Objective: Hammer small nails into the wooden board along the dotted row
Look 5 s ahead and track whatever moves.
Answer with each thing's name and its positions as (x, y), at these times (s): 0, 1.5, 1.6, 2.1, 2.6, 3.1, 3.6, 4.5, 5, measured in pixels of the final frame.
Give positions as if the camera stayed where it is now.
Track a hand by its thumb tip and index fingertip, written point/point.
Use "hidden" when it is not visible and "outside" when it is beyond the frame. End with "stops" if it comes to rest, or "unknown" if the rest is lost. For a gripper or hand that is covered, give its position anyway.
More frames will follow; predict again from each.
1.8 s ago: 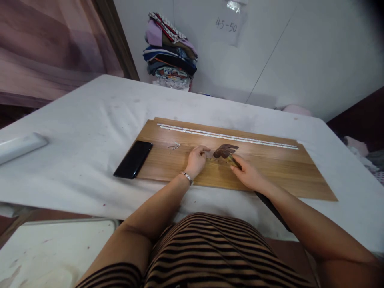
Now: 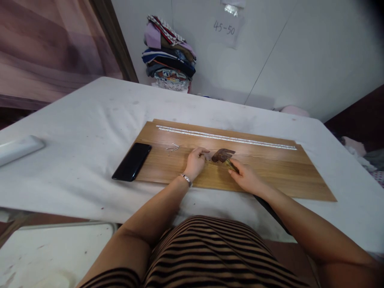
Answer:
claw hammer with yellow and black handle: (227, 160) (227, 160) (228, 159) (227, 160) (227, 160) (232, 155) (219, 125) (205, 151) (204, 149)
left hand: (201, 157)/(209, 153) (201, 157)/(209, 153) (201, 157)/(209, 153) (201, 157)/(209, 154) (201, 157)/(209, 154) (202, 155)/(208, 151) (227, 124)/(227, 130) (208, 152)/(210, 152) (210, 153)/(209, 155)
right hand: (229, 170)/(223, 162) (230, 169)/(224, 161) (231, 169)/(224, 161) (230, 170)/(224, 162) (230, 170)/(224, 161) (232, 166)/(227, 158) (215, 141)/(215, 124) (253, 153)/(250, 149) (253, 153)/(251, 150)

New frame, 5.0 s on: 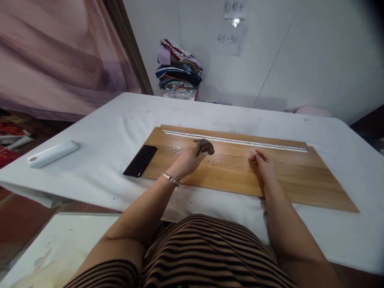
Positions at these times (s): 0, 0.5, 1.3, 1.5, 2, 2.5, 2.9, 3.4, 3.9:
claw hammer with yellow and black handle: (201, 150) (199, 149) (206, 151) (205, 151) (204, 152) (205, 154) stops
left hand: (206, 154)/(206, 155) (202, 154)/(205, 153) (208, 155)/(209, 154) (208, 156)/(208, 155) (207, 157)/(207, 157) stops
right hand: (255, 155)/(254, 152) (249, 157)/(249, 155) (248, 158)/(246, 156) stops

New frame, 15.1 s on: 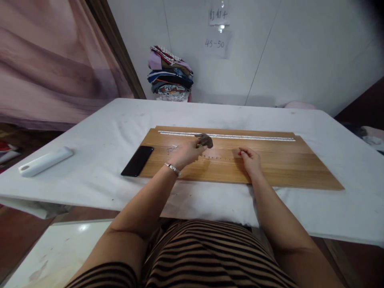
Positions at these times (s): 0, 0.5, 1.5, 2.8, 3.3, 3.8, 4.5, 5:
claw hammer with yellow and black handle: (201, 143) (219, 139) (221, 160) (224, 160) stops
left hand: (206, 147)/(205, 147) (222, 115)/(227, 117) (202, 158)/(203, 159) (199, 153)/(200, 156) (199, 155)/(199, 157) (201, 157)/(200, 160) stops
right hand: (241, 151)/(238, 150) (222, 148)/(218, 138) (221, 163)/(225, 170) (224, 164)/(227, 169) stops

